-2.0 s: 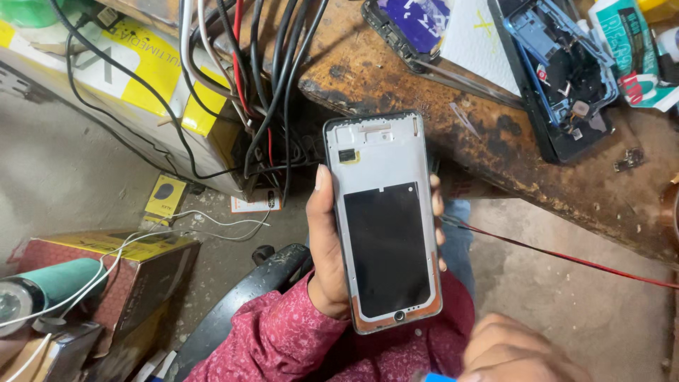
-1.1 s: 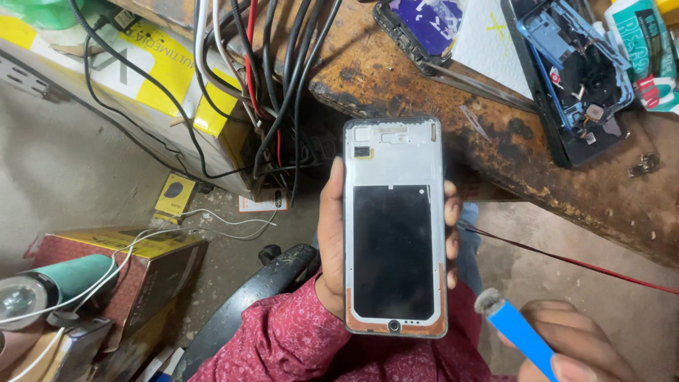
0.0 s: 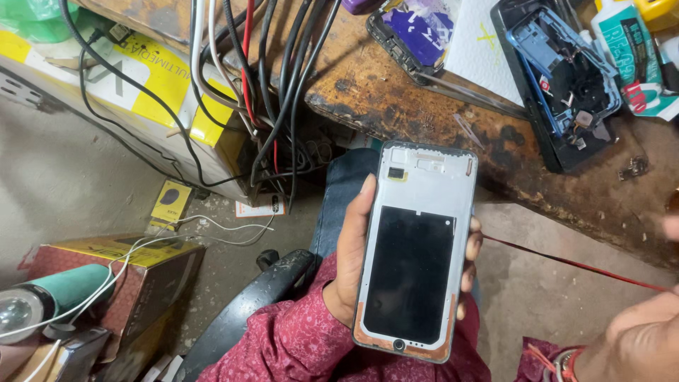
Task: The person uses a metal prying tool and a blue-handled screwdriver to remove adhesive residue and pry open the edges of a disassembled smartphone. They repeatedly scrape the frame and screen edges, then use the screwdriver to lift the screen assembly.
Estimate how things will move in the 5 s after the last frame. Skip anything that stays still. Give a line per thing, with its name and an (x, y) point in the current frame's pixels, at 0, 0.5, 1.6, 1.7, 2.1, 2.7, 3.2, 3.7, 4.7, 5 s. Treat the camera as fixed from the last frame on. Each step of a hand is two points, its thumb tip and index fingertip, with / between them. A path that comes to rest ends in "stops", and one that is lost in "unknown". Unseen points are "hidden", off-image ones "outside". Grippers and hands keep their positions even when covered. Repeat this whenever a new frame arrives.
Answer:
silver smartphone frame with black panel: (415, 251) (432, 263) (414, 265) (401, 261) (364, 225) (350, 206) (317, 215) (378, 227) (399, 240) (398, 235)
blue-handled pry tool with brush end: (531, 269) (556, 272) outside outside outside outside outside hidden hidden hidden
small thin metal blade: (468, 131) (468, 131) (468, 131) (468, 131) (468, 131) (468, 131) (470, 139) (454, 142) (422, 146) (404, 135)
left hand: (367, 174)/(472, 217) (389, 188)/(475, 221) (361, 190)/(477, 247) (345, 186)/(466, 236) (298, 170)/(414, 192) (280, 161)/(392, 166) (262, 172)/(355, 167) (322, 166)/(425, 193) (357, 165)/(444, 192) (363, 155)/(440, 191)
right hand: (561, 298)/(641, 277) (444, 336)/(529, 269) unknown

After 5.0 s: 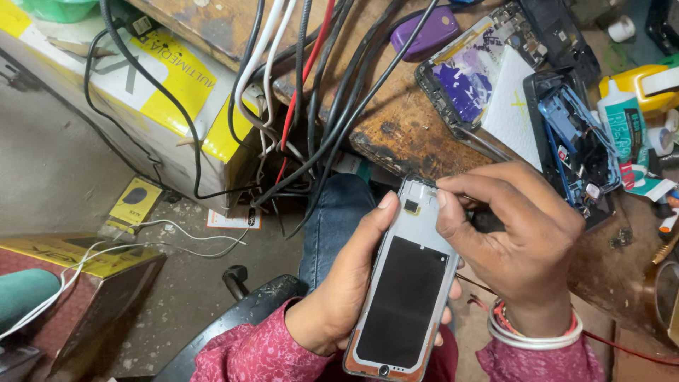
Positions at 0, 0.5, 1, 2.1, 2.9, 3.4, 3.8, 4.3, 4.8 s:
small thin metal blade: (433, 186) (425, 173) (431, 176) (430, 175) (427, 173) (422, 171) (416, 173) (413, 179) (422, 178)
left hand: (381, 196)/(451, 241) (384, 192)/(453, 241) (390, 190)/(459, 250) (389, 187)/(460, 246) (388, 190)/(458, 241) (386, 191)/(457, 244) (387, 186)/(460, 204) (388, 187)/(459, 219) (390, 188)/(462, 215)
right hand: (441, 191)/(453, 174) (435, 179)/(443, 161) (440, 179)/(444, 157) (436, 181)/(446, 162) (437, 176)/(446, 157) (432, 180)/(440, 158) (424, 182)/(434, 168) (421, 196)/(430, 178) (426, 197)/(436, 181)

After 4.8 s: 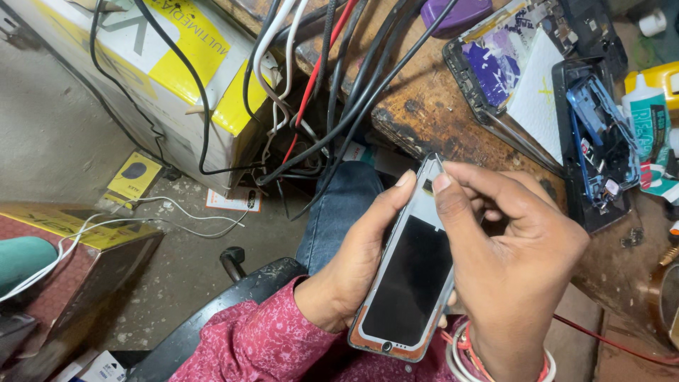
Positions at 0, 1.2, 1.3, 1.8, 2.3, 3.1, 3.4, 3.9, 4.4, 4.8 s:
silver smartphone frame with black panel: (411, 260) (418, 254) (418, 253) (419, 250) (422, 254) (413, 256) (414, 255) (424, 250) stops
small thin metal blade: (439, 163) (413, 206) (407, 218) (373, 298) (387, 275) (439, 159) (424, 184) (365, 320) (363, 331) (368, 334)
left hand: (403, 173)/(475, 205) (399, 171)/(451, 211) (400, 171)/(451, 208) (401, 171)/(464, 200) (402, 174)/(463, 199) (402, 175)/(456, 192) (402, 175)/(458, 207) (401, 169)/(467, 205) (407, 167)/(465, 198) (409, 170)/(457, 197)
right hand: (442, 184)/(454, 167) (420, 220)/(426, 202) (415, 234)/(421, 216) (377, 310)/(387, 292) (389, 289)/(401, 272) (443, 170)/(454, 157) (429, 198)/(437, 184) (372, 327)/(379, 314) (384, 360)/(375, 332) (391, 357)/(380, 329)

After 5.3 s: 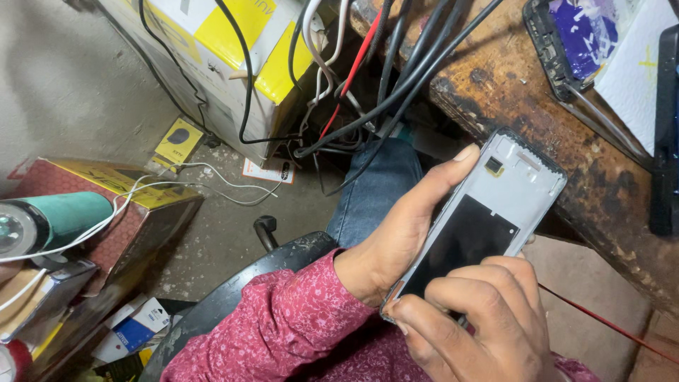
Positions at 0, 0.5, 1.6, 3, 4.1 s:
silver smartphone frame with black panel: (473, 239) (470, 237) (459, 241) (472, 239) (480, 247)
small thin metal blade: (387, 313) (397, 298) (511, 137) (396, 320) (404, 315)
left hand: (464, 151)/(512, 190) (463, 150)/(515, 182) (456, 153)/(522, 197) (455, 151)/(529, 195) (474, 162)/(532, 200)
right hand: (401, 328)/(400, 305) (401, 309)/(412, 288) (511, 148)/(535, 136) (400, 331)/(406, 316) (411, 318)/(421, 300)

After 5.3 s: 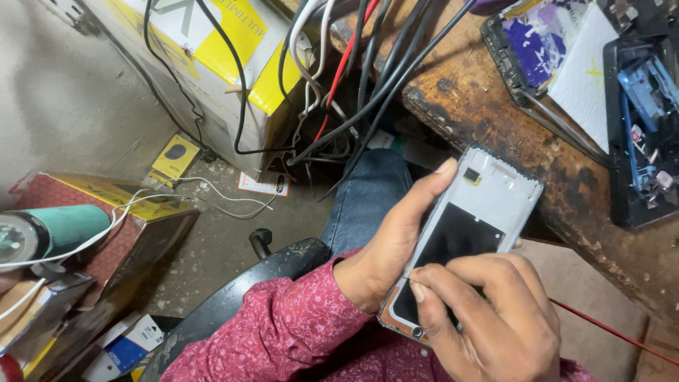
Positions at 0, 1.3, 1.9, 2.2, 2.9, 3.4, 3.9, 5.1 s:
small thin metal blade: (406, 278) (394, 309) (579, 317) (591, 305) (564, 307) (547, 302) (523, 230) (492, 166)
left hand: (444, 164)/(506, 193) (447, 167)/(509, 202) (413, 167)/(511, 242) (402, 177)/(508, 254) (396, 164)/(504, 241) (405, 155)/(504, 237) (415, 166)/(500, 211) (428, 185)/(490, 205)
right hand: (417, 288)/(426, 270) (403, 312)/(410, 296) (584, 313)/(598, 310) (600, 320)/(609, 312) (574, 325)/(577, 301) (561, 311)/(566, 306) (537, 242)/(548, 234) (495, 172)/(517, 168)

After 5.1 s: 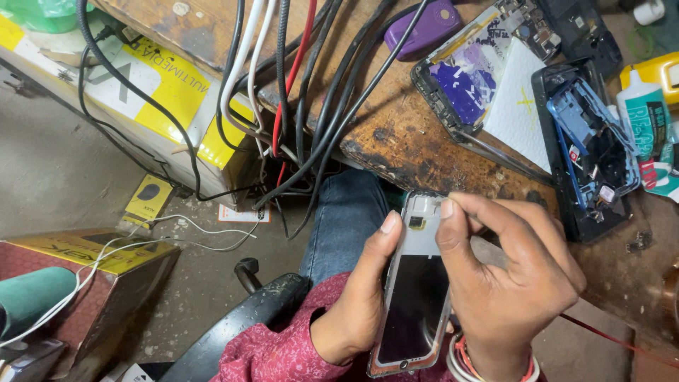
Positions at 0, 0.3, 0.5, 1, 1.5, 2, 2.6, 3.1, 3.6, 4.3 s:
silver smartphone frame with black panel: (417, 284) (418, 286) (418, 284) (417, 282) (418, 282) (427, 285) (432, 284) stops
small thin metal blade: (442, 197) (442, 198) (429, 194) (437, 190) (451, 193) (483, 201) (484, 204) (484, 208) (485, 204) (474, 233)
left hand: (388, 216)/(451, 228) (387, 216)/(454, 249) (389, 215)/(450, 246) (389, 213)/(454, 249) (388, 213)/(453, 233) (392, 223)/(454, 237) (402, 233)/(461, 255) (405, 232)/(462, 257) (409, 236)/(452, 271) (407, 236)/(462, 252)
right hand: (446, 203)/(465, 197) (448, 200)/(466, 197) (435, 199)/(453, 190) (440, 192)/(457, 188) (451, 198)/(468, 188) (490, 210)/(503, 199) (491, 215)/(503, 209) (490, 221)/(504, 212) (491, 216)/(503, 208) (479, 243)/(491, 232)

